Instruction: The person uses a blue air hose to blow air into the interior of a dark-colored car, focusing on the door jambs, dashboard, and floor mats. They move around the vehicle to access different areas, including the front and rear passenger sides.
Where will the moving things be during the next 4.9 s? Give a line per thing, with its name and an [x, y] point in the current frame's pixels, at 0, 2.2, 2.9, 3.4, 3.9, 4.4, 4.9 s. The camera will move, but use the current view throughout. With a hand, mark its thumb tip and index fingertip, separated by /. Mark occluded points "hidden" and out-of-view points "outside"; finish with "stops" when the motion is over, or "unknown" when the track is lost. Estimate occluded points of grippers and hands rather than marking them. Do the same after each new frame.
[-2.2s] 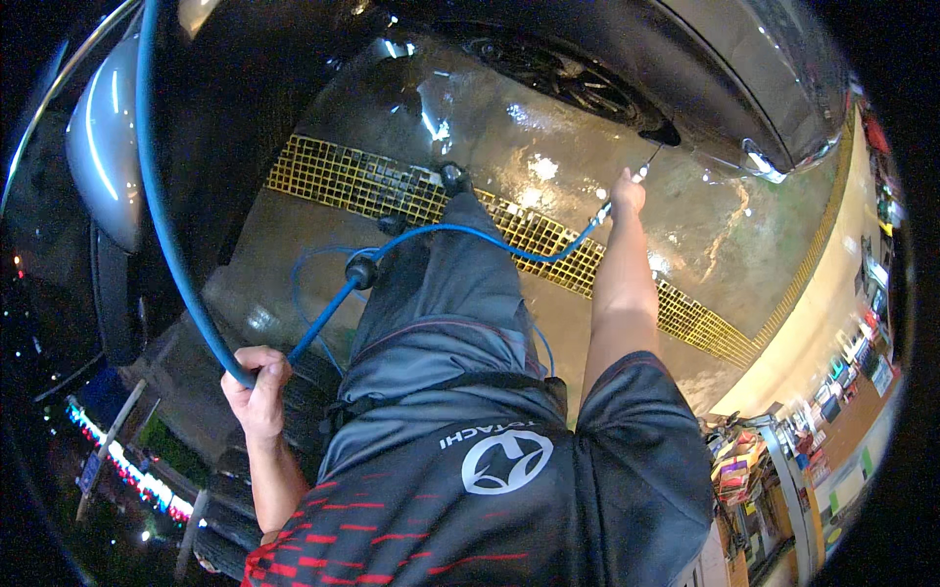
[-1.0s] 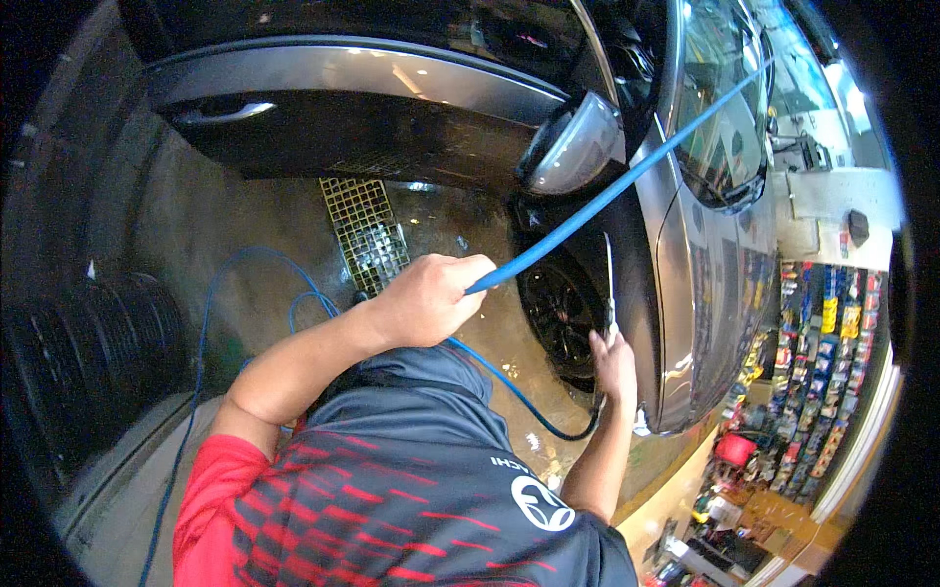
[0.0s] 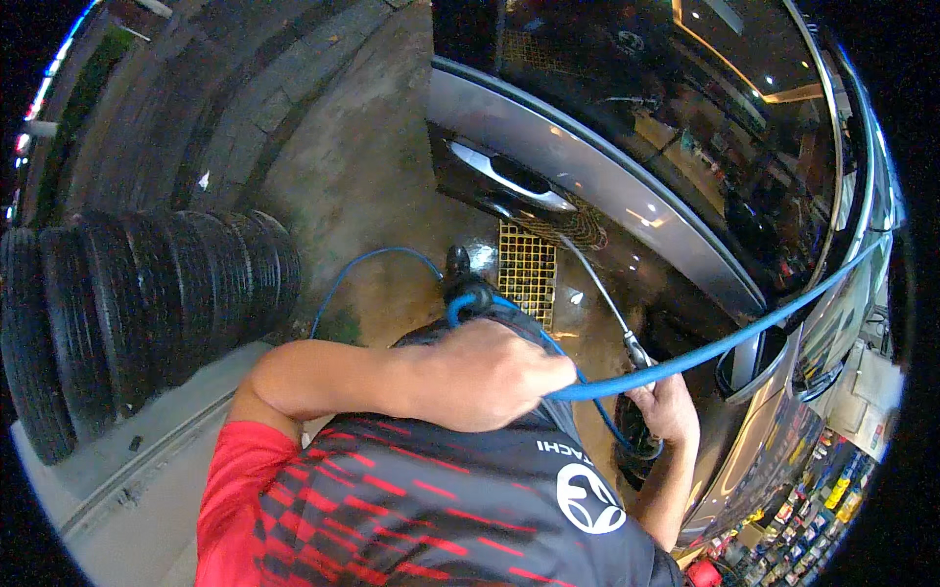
blue air hose: [587, 390] hidden outside outside outside outside outside
metal air blow gun: [632, 346] [378, 164] [662, 73] [845, 93] hidden [765, 67] [722, 117]
right hand: [626, 386]/[638, 377] [388, 153]/[373, 165] [651, 67]/[641, 73] [844, 90]/[831, 90] unknown

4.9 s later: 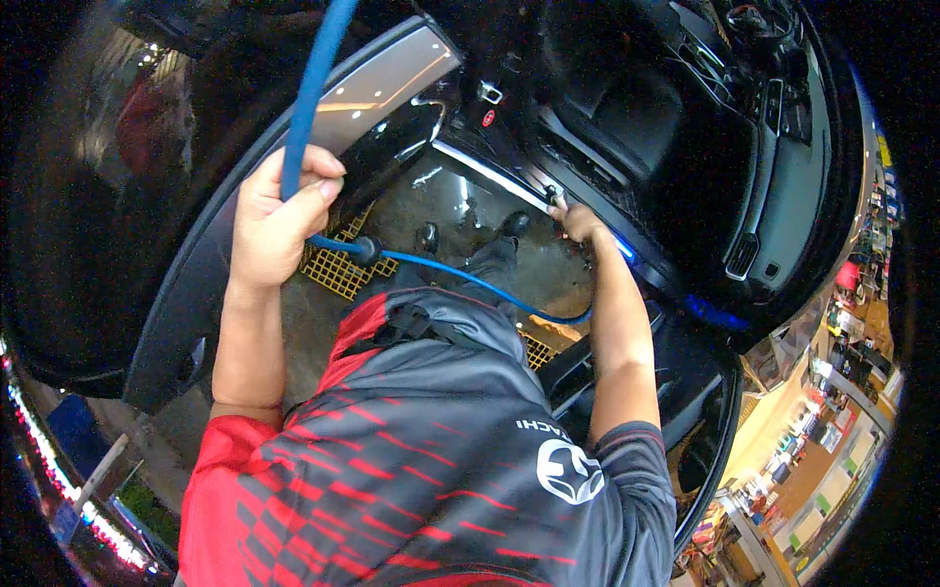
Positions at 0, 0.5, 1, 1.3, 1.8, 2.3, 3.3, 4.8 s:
blue air hose: [326, 244] [464, 192] [510, 178] [520, 173] [527, 171] [542, 173] [571, 178] [593, 133]
metal air blow gun: [557, 198] [623, 183] [620, 167] [644, 149] [629, 216] [654, 132] [669, 266] [707, 368]
left hand: [331, 186]/[333, 167] [466, 146]/[468, 139] [512, 119]/[510, 114] [520, 117]/[518, 113] [521, 114]/[522, 109] [543, 111]/[543, 106] [567, 97]/[571, 94] [603, 68]/[607, 69]
right hand: [551, 205]/[566, 219] [614, 179]/[616, 194] [620, 182]/[616, 187] [632, 169]/[633, 178] [630, 220]/[626, 227] [646, 137]/[646, 157] [669, 261]/[665, 267] [701, 358]/[683, 373]

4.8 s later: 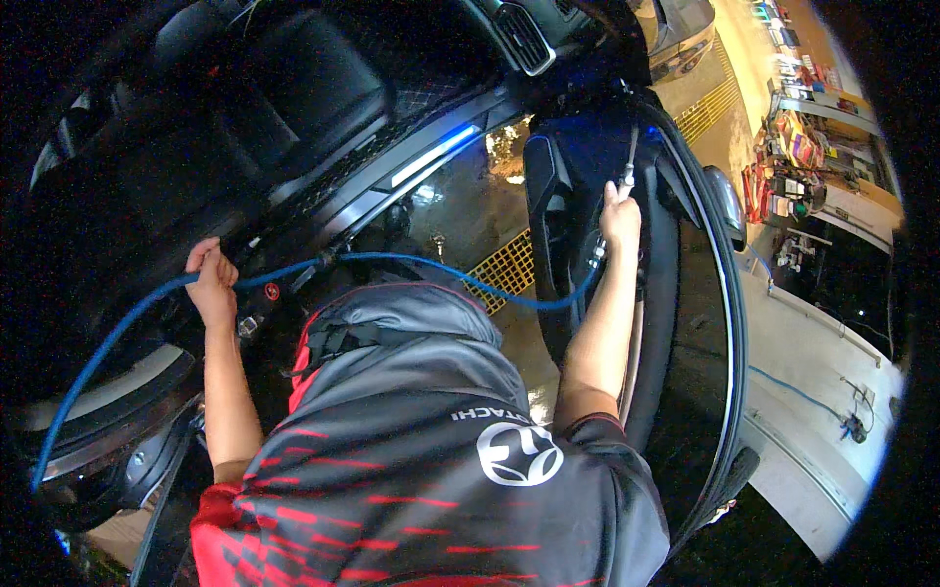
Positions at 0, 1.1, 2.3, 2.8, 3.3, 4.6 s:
blue air hose: [286, 271] [296, 297] [282, 191] [294, 200] [314, 225] [440, 351]
metal air blow gun: [627, 176] [530, 155] [529, 273] [537, 269] [533, 268] [587, 546]
left hand: [215, 246]/[216, 239] [223, 289]/[225, 281] [205, 149]/[214, 134] [230, 129]/[242, 114] [282, 150]/[295, 137] [295, 164]/[326, 128]
right hand: [609, 182]/[612, 206] [514, 151]/[520, 164] [520, 265]/[513, 280] [519, 275]/[524, 284] [518, 288]/[524, 293] [579, 537]/[569, 530]

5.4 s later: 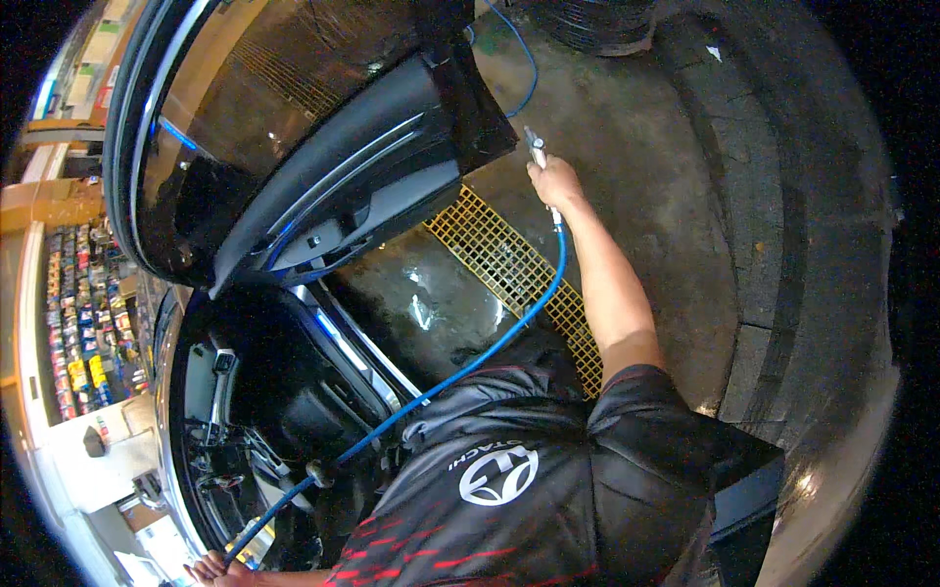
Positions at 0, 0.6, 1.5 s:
blue air hose: [360, 445] [378, 441] [345, 462]
metal air blow gun: [538, 153] [522, 201] [509, 241]
left hand: [190, 557]/[180, 546] [201, 559]/[192, 546] [245, 504]/[240, 495]
right hand: [530, 165]/[538, 169] [521, 209]/[529, 210] [509, 250]/[523, 246]

